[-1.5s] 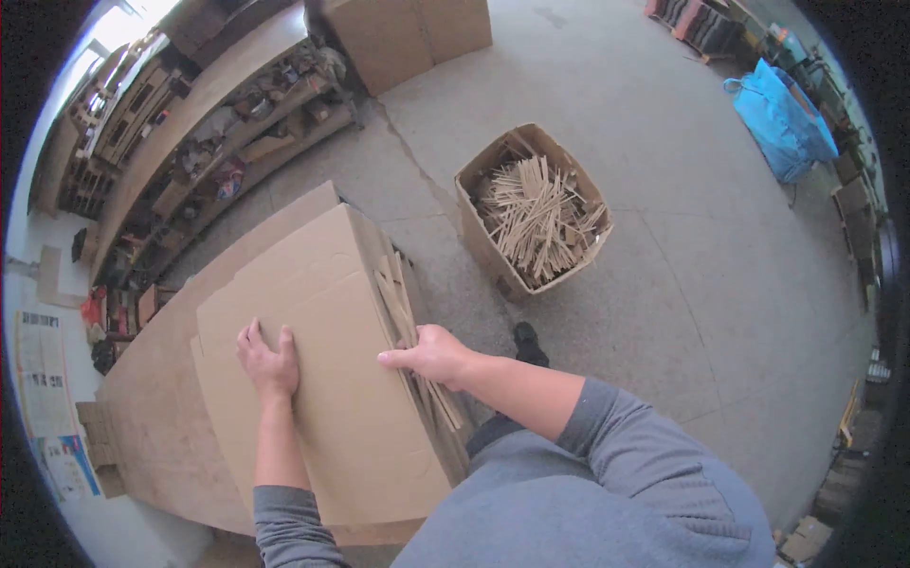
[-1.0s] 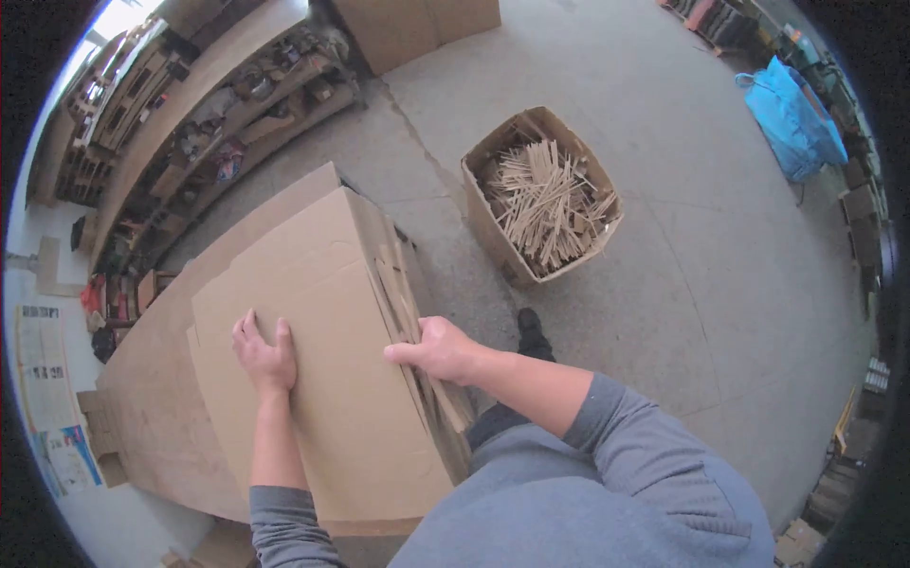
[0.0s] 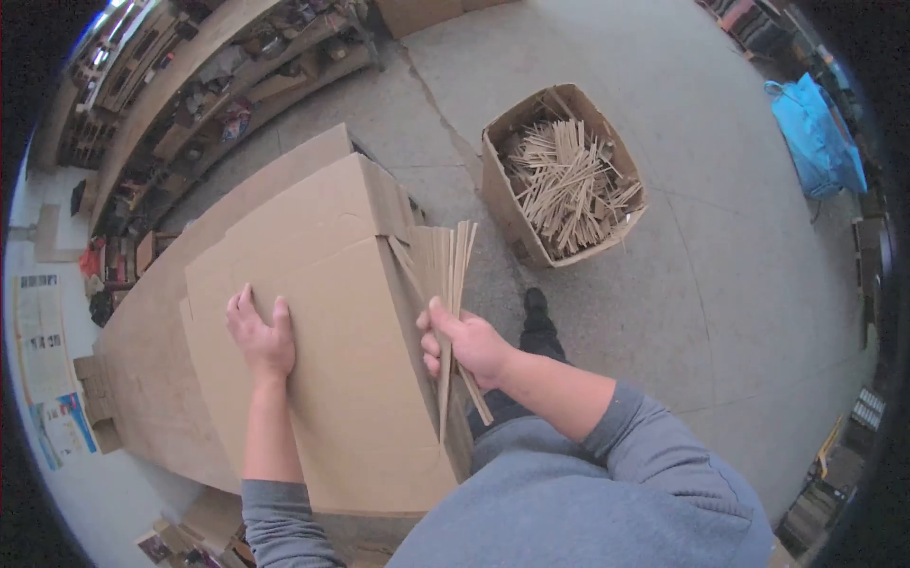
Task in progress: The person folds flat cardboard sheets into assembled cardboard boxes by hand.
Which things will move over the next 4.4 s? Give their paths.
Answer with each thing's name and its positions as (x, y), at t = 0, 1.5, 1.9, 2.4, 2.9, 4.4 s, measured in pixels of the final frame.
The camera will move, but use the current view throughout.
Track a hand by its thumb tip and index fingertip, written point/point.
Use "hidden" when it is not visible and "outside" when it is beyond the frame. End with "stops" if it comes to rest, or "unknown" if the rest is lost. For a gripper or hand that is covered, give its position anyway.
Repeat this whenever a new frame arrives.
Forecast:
stack of die-cut cardboard sheets: (321, 338) (321, 338) (321, 338) (321, 338) (321, 338) (310, 362)
bundle of thin cardboard strips: (449, 312) (452, 360) (466, 361) (594, 229) (572, 149) hidden
left hand: (277, 299)/(247, 287) (281, 298)/(245, 288) (278, 300)/(244, 289) (278, 301)/(245, 289) (290, 357)/(230, 340) (465, 462)/(447, 467)
right hand: (423, 313)/(424, 333) (433, 381)/(443, 382) (458, 367)/(469, 369) (588, 237)/(592, 243) (593, 139)/(597, 149) (347, 162)/(350, 177)

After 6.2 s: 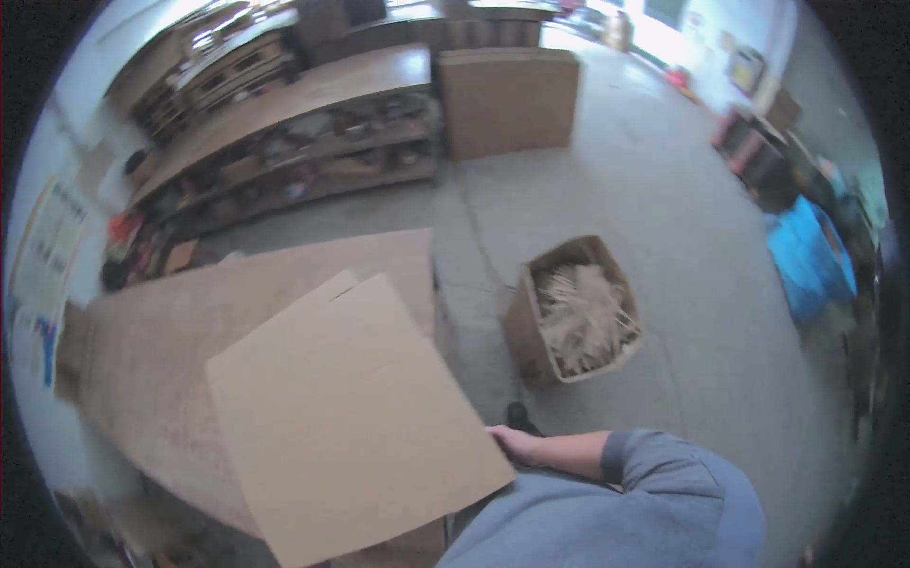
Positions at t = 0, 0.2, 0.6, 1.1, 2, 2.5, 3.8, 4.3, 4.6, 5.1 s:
notched cardboard offcut: hidden hidden hidden (467, 441) (468, 436) (478, 435) (580, 392) (625, 303) (568, 289) (568, 289)
left hand: (309, 541)/(314, 538) (324, 561)/(333, 554) (177, 473)/(168, 464) (279, 351)/(263, 343) (273, 357)/(256, 352) (280, 353)/(262, 347) stops
right hand: (482, 432)/(470, 445) (474, 440)/(467, 454) (461, 409)/(474, 423) (435, 405)/(458, 419) (422, 385)/(451, 411) (411, 356)/(429, 380) (554, 309)/(560, 324) (676, 320)/(673, 323) (536, 354)/(540, 360) (425, 395)/(451, 411)

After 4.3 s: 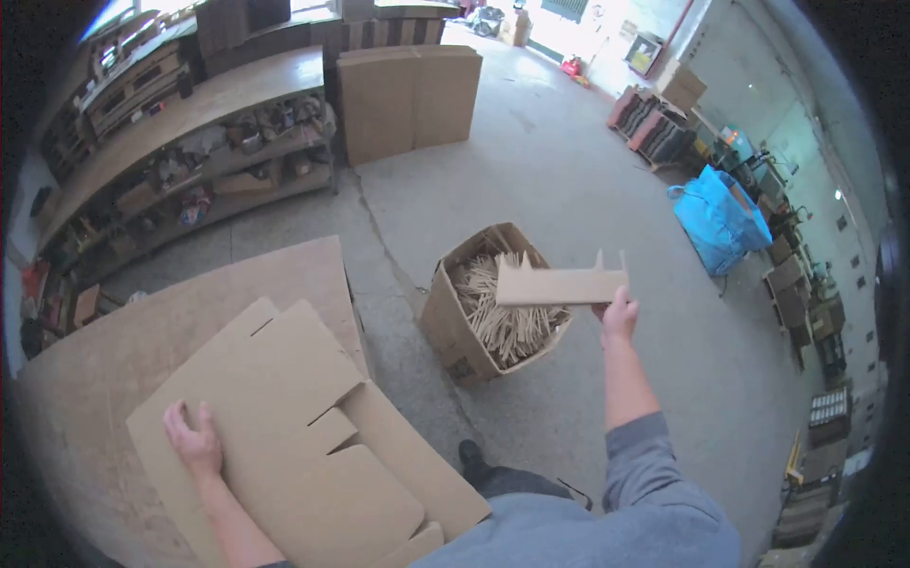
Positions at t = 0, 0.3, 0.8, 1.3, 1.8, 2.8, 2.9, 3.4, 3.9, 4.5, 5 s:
notched cardboard offcut: (559, 285) (494, 280) stops
notched cardboard offcut: (419, 461) (419, 461) (422, 465) (437, 457) (453, 444) (485, 318) stops
notched cardboard offcut: hidden hidden hidden hidden hidden (417, 458) (417, 458) (415, 465) (419, 458) (420, 456) (560, 372)
right hand: (621, 293)/(615, 297) (484, 353)/(487, 360) (380, 426)/(414, 437) (387, 411)/(386, 406) (405, 385)/(428, 394) (441, 400)/(449, 411) (419, 408)/(436, 423) (384, 413)/(411, 430) (375, 399)/(406, 422) (375, 401)/(410, 418) (599, 306)/(592, 307)

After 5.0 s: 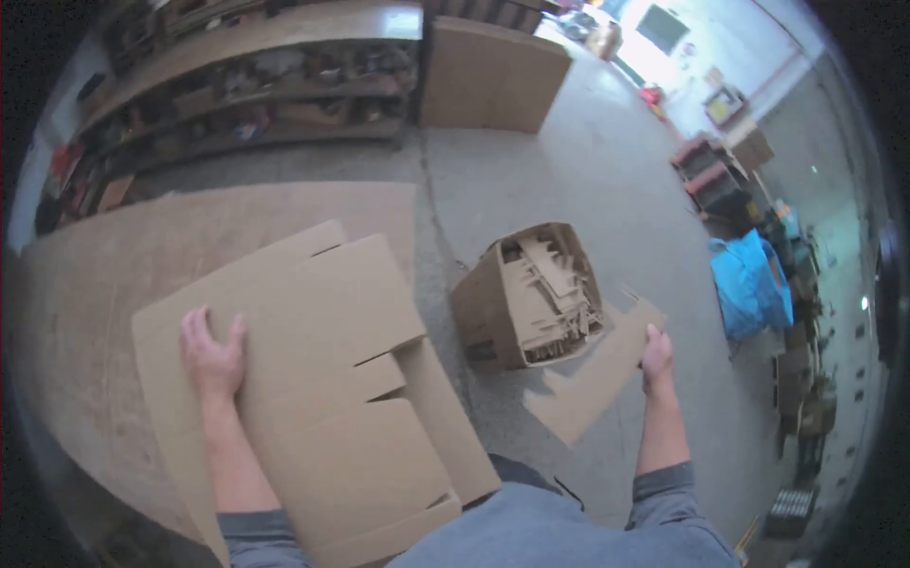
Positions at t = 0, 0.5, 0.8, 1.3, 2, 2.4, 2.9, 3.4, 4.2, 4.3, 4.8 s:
notched cardboard offcut: (597, 376) (541, 289) (541, 289) (541, 289) (541, 289) hidden hidden hidden hidden hidden hidden
notched cardboard offcut: (448, 423) (448, 423) (451, 428) (459, 429) (613, 332) (540, 295) (540, 295) (540, 295) (540, 295) (540, 295) hidden
notched cardboard offcut: hidden hidden hidden hidden (447, 425) (447, 425) (452, 427) (459, 427) (621, 366) (629, 358) (543, 310)
right hand: (651, 325)/(642, 325) (507, 363)/(504, 364) (437, 378)/(456, 401) (426, 366)/(445, 381) (669, 303)/(654, 305) (531, 358)/(530, 366) (428, 368)/(442, 389) (422, 352)/(439, 384) (657, 298)/(646, 309) (682, 307)/(666, 307) (547, 381)/(538, 398)

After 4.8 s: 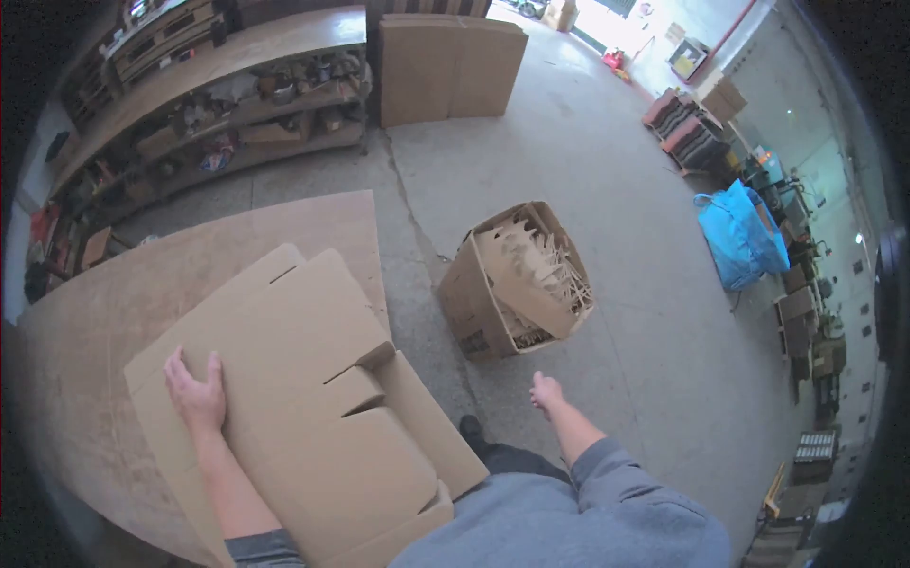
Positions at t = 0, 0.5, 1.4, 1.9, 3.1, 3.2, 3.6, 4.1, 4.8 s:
notched cardboard offcut: (529, 287) (529, 287) (529, 287) (529, 287) (529, 287) (522, 289) (517, 275) (495, 279) hidden
notched cardboard offcut: (434, 426) (435, 427) (440, 434) (437, 432) (551, 248) (551, 248) (551, 248) (551, 248) (529, 242)
left hand: (209, 356)/(178, 348) (209, 356)/(180, 349) (207, 360)/(177, 353) (203, 362)/(176, 356) (188, 414)/(159, 412) (192, 404)/(168, 407) (215, 385)/(210, 387) (192, 415)/(186, 422) (167, 476)/(149, 468)
right hand: (539, 366)/(534, 384) (420, 373)/(431, 391) (404, 372)/(408, 378) (401, 358)/(424, 386) (533, 327)/(544, 302) (524, 334)/(530, 297) (525, 298)/(541, 279) (494, 305)/(514, 286) (520, 258)/(531, 251)

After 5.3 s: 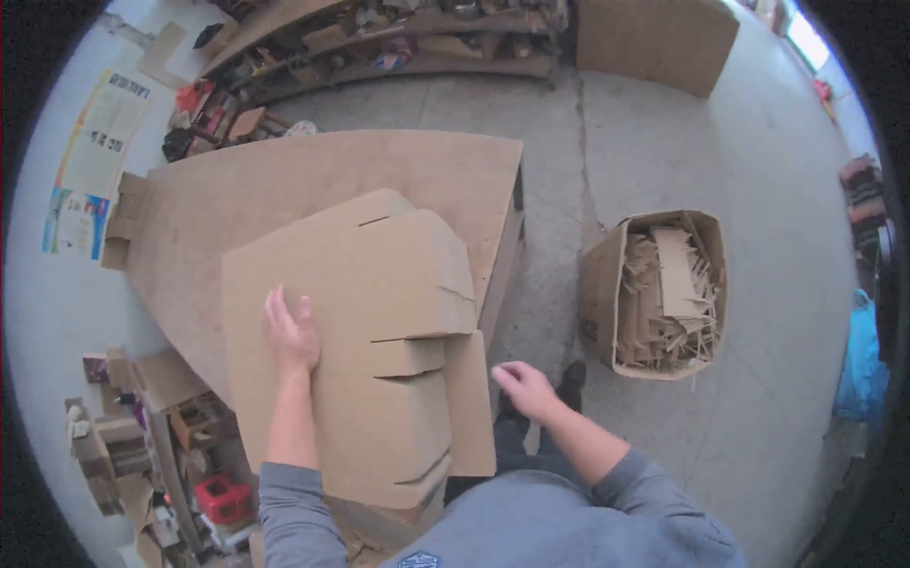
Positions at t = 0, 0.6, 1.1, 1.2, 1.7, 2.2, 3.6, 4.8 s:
stack of die-cut cardboard sheets: (348, 348) (348, 348) (348, 348) (348, 348) (348, 348) (348, 348) (334, 358) (374, 333)
notched cardboard offcut: (471, 405) (468, 410) (476, 405) (477, 404) (544, 393) (712, 327) (692, 296) (692, 296)
left hand: (299, 299)/(279, 289) (303, 303)/(284, 291) (301, 305)/(282, 293) (304, 310)/(285, 297) (297, 313)/(281, 301) (289, 304)/(271, 293) (349, 489)/(344, 465) (261, 456)/(260, 452)
right hand: (500, 368)/(503, 366) (454, 360)/(468, 369) (467, 369)/(478, 373) (469, 371)/(480, 375) (546, 347)/(547, 349) (732, 357)/(725, 353) (476, 259)/(473, 263) (514, 367)/(496, 363)

